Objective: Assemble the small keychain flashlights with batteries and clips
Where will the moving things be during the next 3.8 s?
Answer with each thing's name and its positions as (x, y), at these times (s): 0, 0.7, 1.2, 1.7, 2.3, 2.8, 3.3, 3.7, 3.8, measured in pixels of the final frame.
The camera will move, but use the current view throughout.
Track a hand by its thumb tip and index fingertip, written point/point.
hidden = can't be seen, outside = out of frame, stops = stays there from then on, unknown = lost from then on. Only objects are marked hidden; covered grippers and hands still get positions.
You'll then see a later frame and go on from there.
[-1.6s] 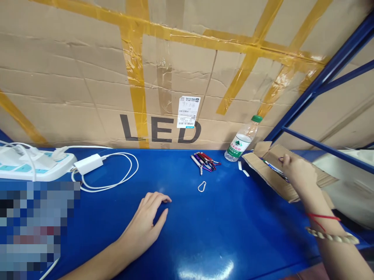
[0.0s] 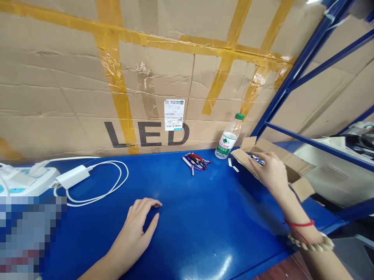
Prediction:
red keychain flashlight: hidden hidden hidden hidden (162, 174) (154, 194) (163, 204) (160, 203) (160, 204)
red keychain flashlight with carabiner: (198, 158) (180, 165) (166, 171) (146, 170) (148, 173) stops
silver keychain flashlight: (187, 163) (163, 171) (142, 179) (138, 183) stops
left hand: (157, 213)/(161, 208) (156, 215)/(162, 210) (153, 216)/(161, 211) (149, 211)/(157, 207) (147, 204)/(149, 187) (148, 203)/(150, 194) (152, 204)/(153, 206) (147, 197)/(150, 195) (144, 196)/(149, 194)
right hand: (248, 154)/(250, 154) (182, 162)/(181, 153) (141, 182)/(138, 170) (148, 168)/(148, 167) (162, 175)/(160, 170) (153, 195)/(154, 202) (153, 209)/(152, 210) (155, 208)/(150, 201) (154, 209)/(149, 202)

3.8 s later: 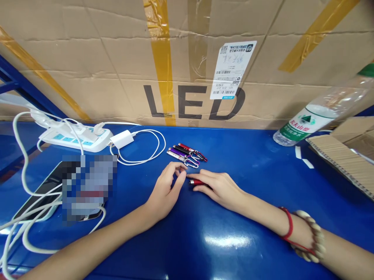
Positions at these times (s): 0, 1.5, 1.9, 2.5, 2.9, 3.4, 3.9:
red keychain flashlight: (198, 182) (200, 182) (216, 145) (209, 130) stops
right hand: (193, 187)/(187, 177) (194, 189)/(186, 179) (220, 149)/(215, 142) (211, 154)/(206, 144) (206, 160)/(200, 149) (267, 209)/(268, 175) (245, 155)/(243, 140)

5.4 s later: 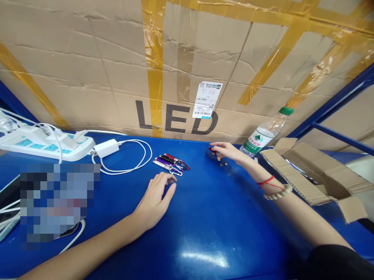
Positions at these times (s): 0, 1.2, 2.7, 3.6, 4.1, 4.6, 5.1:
red keychain flashlight: (213, 150) (216, 152) (210, 158) stops
red keychain flashlight with carabiner: (171, 157) (171, 157) (185, 153) (186, 186) stops
left hand: (174, 184)/(177, 184) (174, 184)/(177, 184) (171, 182)/(172, 174) (169, 179)/(173, 175) stops
right hand: (212, 149)/(208, 145) (216, 153)/(214, 147) (188, 155)/(181, 152) (179, 189)/(174, 187) (180, 190)/(174, 186) (180, 187)/(175, 185) (179, 191)/(175, 190)

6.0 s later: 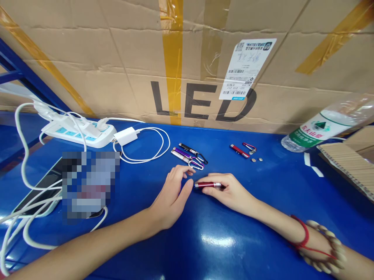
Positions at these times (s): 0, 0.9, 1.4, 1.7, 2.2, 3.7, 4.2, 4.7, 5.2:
red keychain flashlight with carabiner: (207, 184) (207, 185) (208, 184) (207, 186) (213, 157) hidden (226, 150) stops
black keychain flashlight: (188, 149) (188, 149) (188, 149) (188, 149) (188, 149) (201, 147) (209, 179) (207, 182) (206, 183)
left hand: (191, 180)/(196, 174) (191, 179)/(196, 175) (192, 181)/(197, 175) (192, 182)/(197, 177) (191, 179)/(195, 176) (191, 182)/(195, 177) (194, 179)/(197, 176) (193, 182)/(196, 184) (185, 169)/(194, 171)
right hand: (200, 188)/(192, 185) (199, 188)/(193, 185) (200, 187)/(193, 186) (201, 186)/(192, 188) (221, 161)/(211, 153) (205, 147)/(199, 145) (198, 181)/(191, 175) (198, 183)/(193, 186) (199, 186)/(192, 184)

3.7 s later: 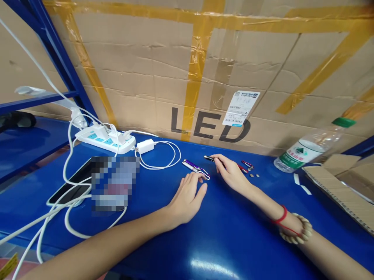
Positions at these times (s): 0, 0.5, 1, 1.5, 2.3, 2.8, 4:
black keychain flashlight: (210, 159) (218, 184) (216, 187) stops
left hand: (204, 184)/(207, 181) (205, 183)/(207, 182) (204, 186)/(207, 188) (201, 173)/(205, 177) (204, 184)/(208, 181) (204, 182)/(208, 179) (203, 178)/(208, 180)
right hand: (214, 158)/(208, 157) (209, 185)/(202, 181) (209, 187)/(203, 191) (209, 190)/(203, 189) (208, 192)/(205, 193) (210, 190)/(205, 188) (211, 188)/(204, 189)

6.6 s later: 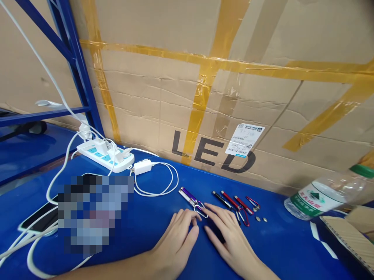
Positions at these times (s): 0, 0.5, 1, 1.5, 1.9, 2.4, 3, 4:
purple keychain flashlight: (188, 194) (199, 204) (212, 211) (219, 225) (217, 224) (205, 232) (209, 234) (210, 238)
left hand: (197, 224)/(201, 225) (197, 224)/(202, 225) (197, 225)/(202, 225) (197, 225)/(203, 225) (197, 225)/(204, 224) (201, 229)/(200, 235) (203, 231)/(204, 234) (196, 219)/(203, 223)
right hand: (209, 225)/(202, 208) (212, 217)/(208, 209) (212, 220)/(202, 210) (214, 219)/(209, 206) (217, 221)/(210, 209) (212, 238)/(205, 234) (204, 236)/(202, 233) (206, 241)/(203, 237)

